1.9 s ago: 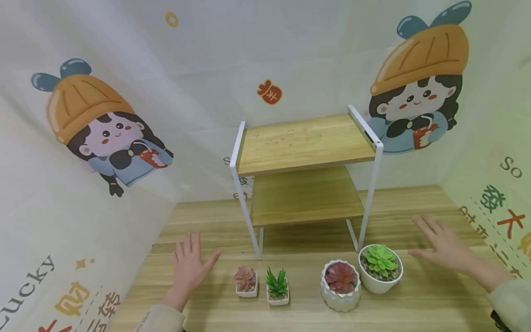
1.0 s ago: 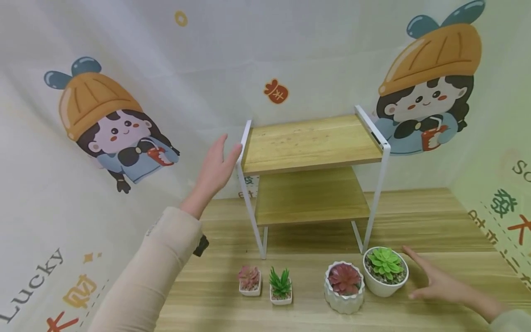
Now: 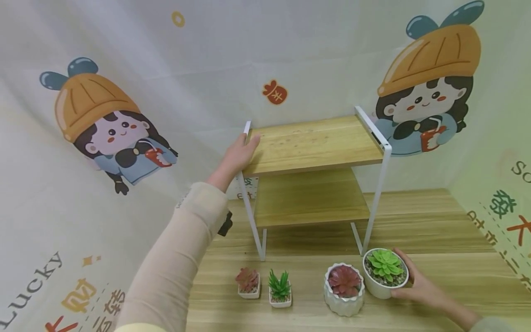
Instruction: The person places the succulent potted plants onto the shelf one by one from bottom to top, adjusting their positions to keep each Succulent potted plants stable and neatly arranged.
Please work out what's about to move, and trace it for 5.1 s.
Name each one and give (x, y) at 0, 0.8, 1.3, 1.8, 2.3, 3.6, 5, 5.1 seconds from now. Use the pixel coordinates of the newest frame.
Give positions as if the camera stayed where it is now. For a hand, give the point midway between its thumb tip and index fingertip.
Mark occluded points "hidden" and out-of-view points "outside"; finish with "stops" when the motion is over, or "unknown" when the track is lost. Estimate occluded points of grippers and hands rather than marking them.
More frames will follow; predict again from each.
green rosette succulent in round white pot: (385, 272) (385, 273) (385, 272) (386, 255) (366, 230) (341, 191) stops
right hand: (378, 261) (375, 261) (375, 261) (377, 244) (358, 221) (334, 183) (337, 219) (338, 237)

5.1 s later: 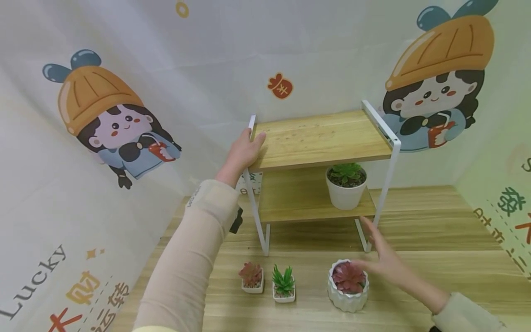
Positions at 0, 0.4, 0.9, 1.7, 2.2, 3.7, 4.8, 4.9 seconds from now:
dark red succulent in ribbed white pot: (348, 285) (348, 285) (348, 284) (348, 285) (339, 286) (285, 202) (279, 192) (279, 192)
right hand: (343, 233) (346, 272) (338, 273) (338, 274) (330, 273) (275, 195) (275, 183) (275, 182)

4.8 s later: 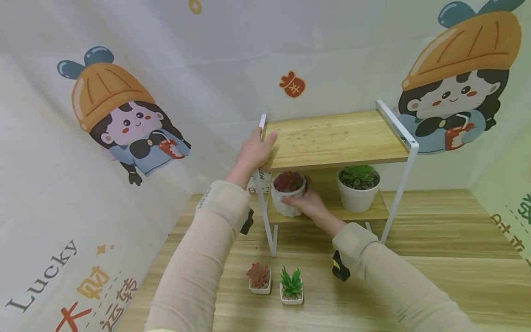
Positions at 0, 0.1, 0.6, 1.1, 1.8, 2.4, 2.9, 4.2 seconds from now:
spiky green succulent in square white pot: (291, 287) (291, 287) (291, 287) (291, 287) (291, 287) (291, 286) (291, 287) (337, 216)
right hand: (284, 183) (284, 182) (284, 182) (298, 202) (290, 275) (285, 279) (285, 280) (329, 214)

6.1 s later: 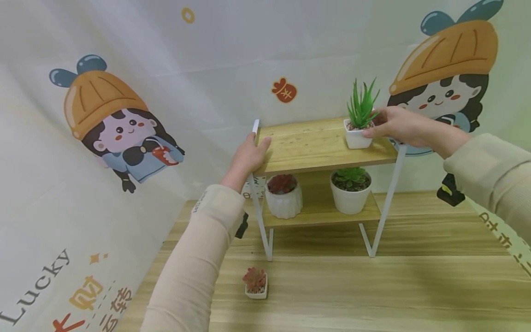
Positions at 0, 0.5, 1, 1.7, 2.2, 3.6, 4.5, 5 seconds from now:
pink succulent in square white pot: (256, 282) (256, 282) (256, 282) (256, 282) (256, 282) (256, 282) (259, 268) (262, 235)
right hand: (348, 126) (352, 121) (377, 109) (364, 120) unknown

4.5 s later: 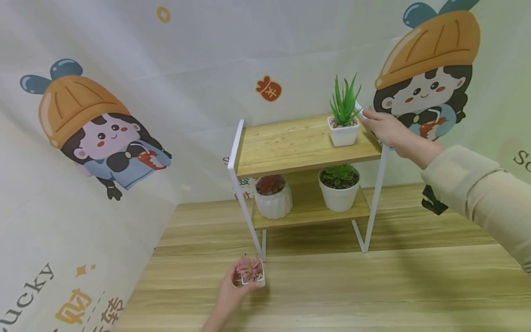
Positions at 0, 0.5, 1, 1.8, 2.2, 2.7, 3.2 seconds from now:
pink succulent in square white pot: (251, 271) (251, 239) (253, 177) (270, 136) (270, 135) (269, 133) (265, 133)
left hand: (248, 264) (247, 234) (249, 178) (265, 138) stops

